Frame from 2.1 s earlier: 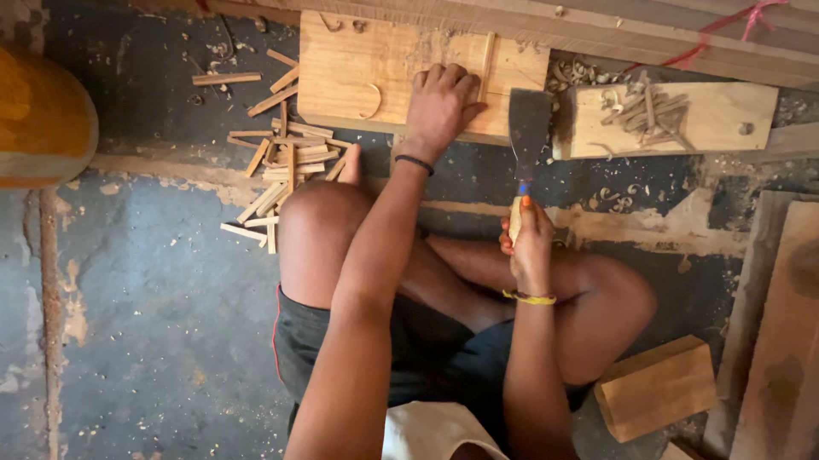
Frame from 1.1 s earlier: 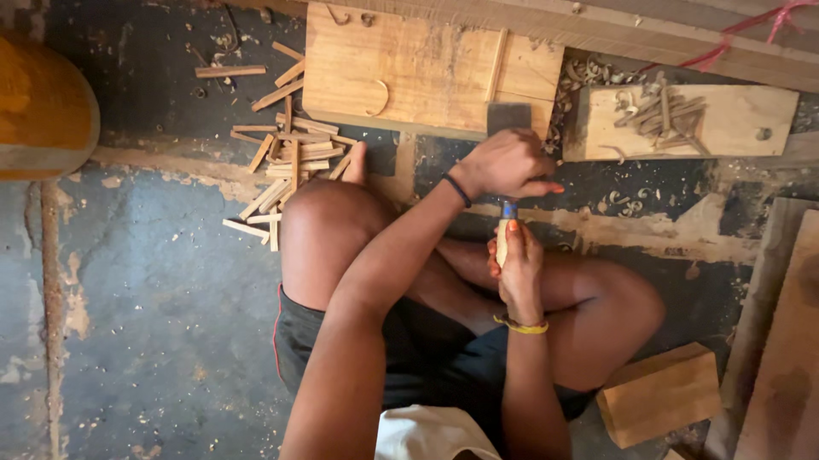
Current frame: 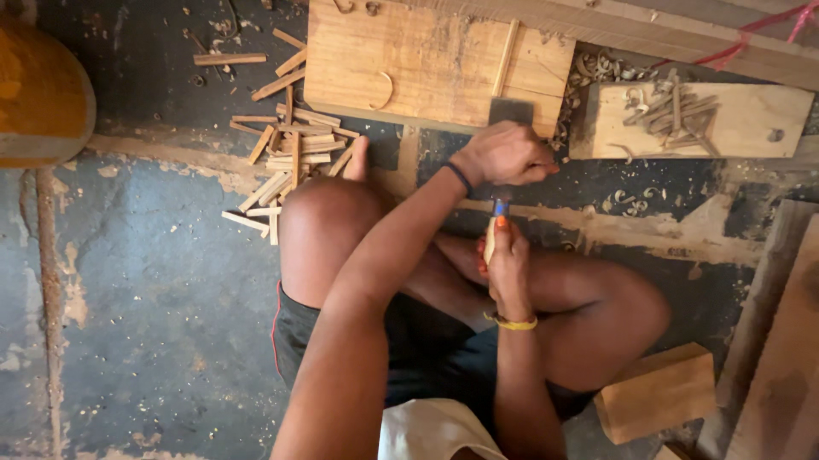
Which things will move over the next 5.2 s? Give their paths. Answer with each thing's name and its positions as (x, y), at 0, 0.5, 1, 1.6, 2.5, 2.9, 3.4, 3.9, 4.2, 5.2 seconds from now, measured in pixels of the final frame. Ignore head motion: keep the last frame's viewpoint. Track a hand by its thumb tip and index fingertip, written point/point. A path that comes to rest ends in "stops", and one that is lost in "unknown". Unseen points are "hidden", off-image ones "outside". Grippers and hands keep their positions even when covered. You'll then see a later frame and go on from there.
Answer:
wide-bladed scraper with wooden handle: (504, 183) (498, 178) (500, 164) (503, 145) (493, 125) (525, 183) (531, 195) (526, 186) (522, 184) (506, 173)
left hand: (548, 175)/(548, 172) (543, 171)/(536, 169) (548, 155)/(531, 151) (553, 133)/(544, 131) (555, 104)/(527, 107) (579, 188)/(551, 178) (579, 203)/(561, 196) (575, 192)/(549, 183) (571, 187)/(552, 181) (554, 175)/(527, 166)
right hand: (504, 220)/(488, 234) (495, 213)/(481, 227) (496, 197)/(481, 211) (500, 177)/(486, 200) (487, 157)/(478, 174) (528, 219)/(512, 225) (537, 229)/(518, 240) (534, 221)/(513, 232) (533, 219)/(511, 231) (506, 203)/(490, 223)

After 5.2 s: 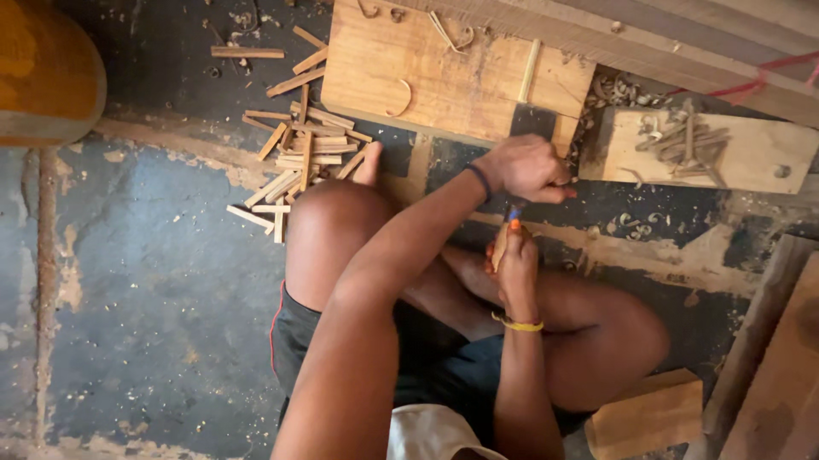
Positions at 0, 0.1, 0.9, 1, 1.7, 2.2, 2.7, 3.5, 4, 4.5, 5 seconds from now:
wide-bladed scraper with wooden handle: (520, 189) (519, 189) (532, 162) (534, 154) (533, 138) (564, 175) (550, 193) (557, 211) (537, 209) (535, 206) (527, 204)
left hand: (569, 197)/(541, 185) (569, 195)/(544, 184) (582, 169)/(568, 165) (588, 158)/(561, 147) (591, 141)/(573, 132) (521, 134)/(527, 102) (516, 127)/(524, 94) (525, 135)/(520, 76) (593, 220)/(562, 207) (592, 212)/(559, 202) (584, 205)/(558, 198)
right hand: (516, 220)/(498, 238) (516, 220)/(497, 236) (527, 194)/(507, 211) (531, 187)/(509, 209) (535, 163)/(512, 185) (563, 201)/(540, 209) (532, 222)/(525, 226) (558, 248)/(542, 250) (547, 250)/(525, 248) (546, 249)/(523, 248) (533, 246)/(512, 249)

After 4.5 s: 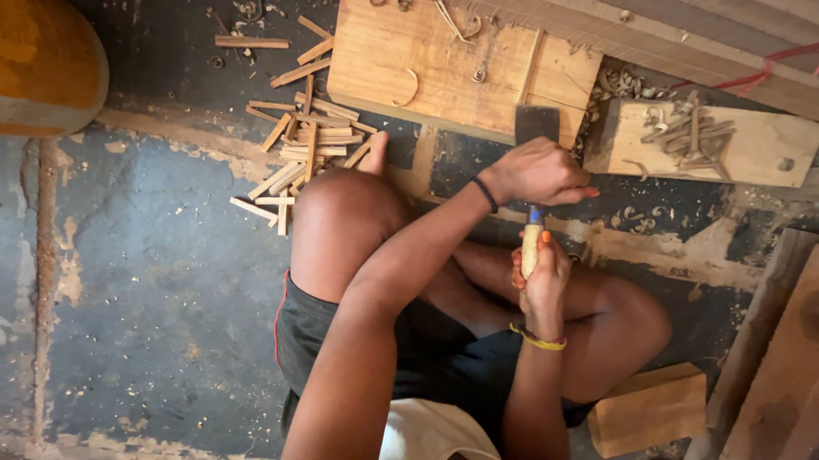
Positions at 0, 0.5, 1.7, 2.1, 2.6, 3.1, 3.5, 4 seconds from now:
wide-bladed scraper with wooden handle: (536, 192) (528, 189) (524, 159) (528, 147) (529, 145) (530, 145) (536, 136) (544, 126)
left hand: (594, 196)/(560, 187) (586, 189)/(559, 183) (572, 158)/(565, 156) (576, 141)/(568, 137) (588, 143)/(565, 140) (581, 145)/(583, 143) (586, 134)/(574, 130) (605, 129)/(577, 119)
right hand: (547, 235)/(523, 235) (534, 233)/(512, 236) (520, 198)/(501, 215) (526, 182)/(504, 202) (530, 184)/(509, 201) (530, 183)/(508, 202) (532, 176)/(512, 199) (546, 162)/(523, 183)

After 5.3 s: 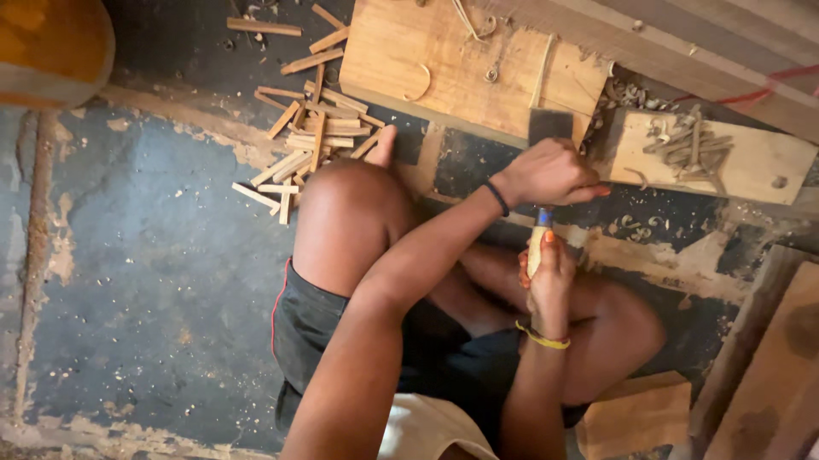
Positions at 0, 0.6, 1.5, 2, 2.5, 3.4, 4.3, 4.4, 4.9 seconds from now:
wide-bladed scraper with wooden handle: (546, 194) (535, 188) (538, 148) (546, 121) (572, 134) (548, 180) (554, 183) (545, 183) (536, 183)
thin pale wooden stick: (543, 72) (543, 72) (543, 72) (543, 72) (543, 72) (543, 63) (545, 54) stops
left hand: (603, 194)/(577, 187) (588, 179)/(571, 179) (595, 140)/(571, 138) (601, 108)/(586, 104) (561, 112)/(562, 79) (533, 101)/(528, 67) (598, 200)/(602, 166) (595, 195)/(579, 171) (582, 175)/(560, 163)
right hand: (554, 233)/(534, 242) (533, 226)/(515, 238) (529, 184)/(511, 201) (537, 153)/(515, 178) (576, 165)/(543, 175) (526, 212)/(521, 222) (551, 225)/(531, 230) (549, 223)/(528, 234) (539, 224)/(519, 233)

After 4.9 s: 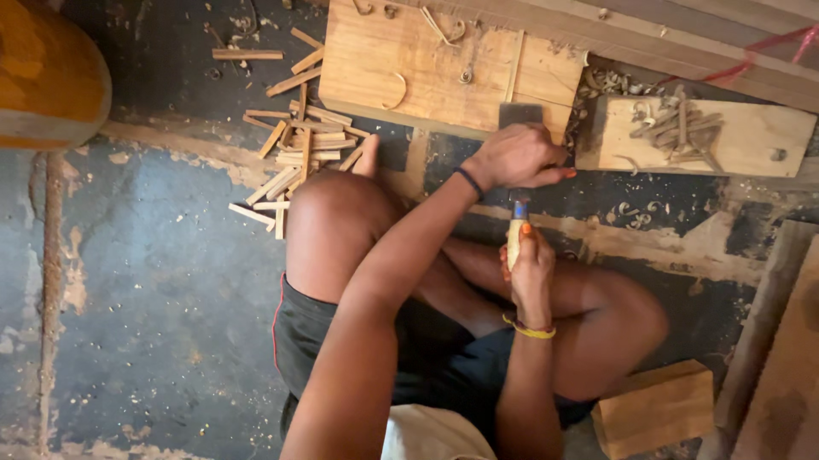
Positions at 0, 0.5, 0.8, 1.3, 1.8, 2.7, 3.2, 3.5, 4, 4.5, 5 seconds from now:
wide-bladed scraper with wooden handle: (521, 188) (513, 184) (510, 157) (519, 126) (518, 123) (577, 151) (529, 146) (515, 143) (503, 130) (503, 116) (517, 105)
thin pale wooden stick: (514, 66) (514, 66) (514, 66) hidden hidden (523, 48) (513, 62) (513, 87) (698, 122) (765, 104) (789, 129)
left hand: (564, 176)/(543, 166) (557, 168)/(554, 167) (556, 140)/(542, 139) (572, 106)/(554, 105) (569, 109)/(552, 105) (521, 88)/(507, 64) (480, 91)/(478, 75) (490, 117)/(491, 102) (637, 136)/(638, 118) (717, 121)/(703, 108) (695, 117)/(686, 95)
right hand: (528, 228)/(510, 239) (512, 221)/(497, 234) (505, 194)/(491, 209) (514, 163)/(497, 179) (522, 152)/(501, 165) (575, 185)/(553, 194) (519, 185)/(504, 196) (504, 185)/(492, 193) (484, 176)/(479, 172) (488, 179)/(479, 178) (501, 162)/(491, 169)

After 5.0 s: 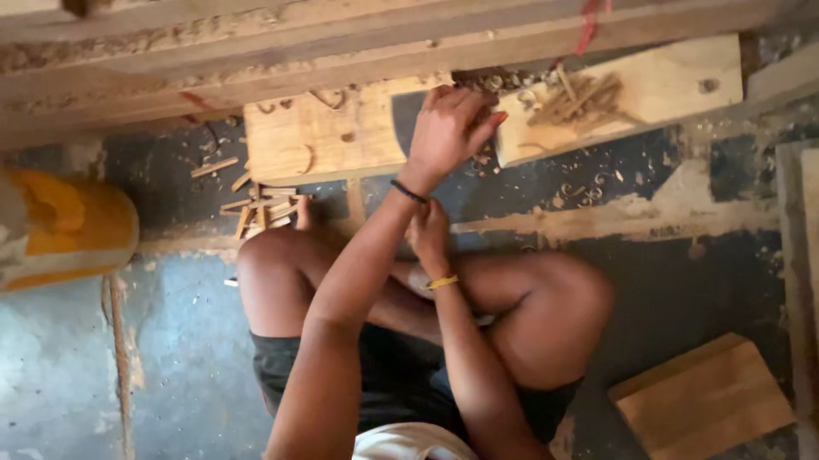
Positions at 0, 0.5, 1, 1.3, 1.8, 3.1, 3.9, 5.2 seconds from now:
wide-bladed scraper with wooden handle: (412, 153) (448, 172) (443, 178) (440, 180) (439, 170) (459, 188) (449, 193) (443, 206)
short brown wooden stick: (225, 217) (225, 217) (225, 217) (225, 217) hidden (273, 170) (412, 111) (402, 121)
left hand: (500, 118)/(488, 105) (369, 131)/(365, 92) (169, 230)/(150, 231) (204, 235)/(188, 222) (203, 227)/(206, 216) (277, 186)/(272, 184) (422, 122)/(397, 114) (478, 199)/(463, 195)
right hand: (413, 202)/(415, 211) (440, 207)/(440, 223) (437, 207)/(439, 215) (432, 207)/(436, 214) (432, 197)/(438, 209) (444, 219)/(451, 231) (436, 228)/(442, 238) (455, 241)/(447, 252)

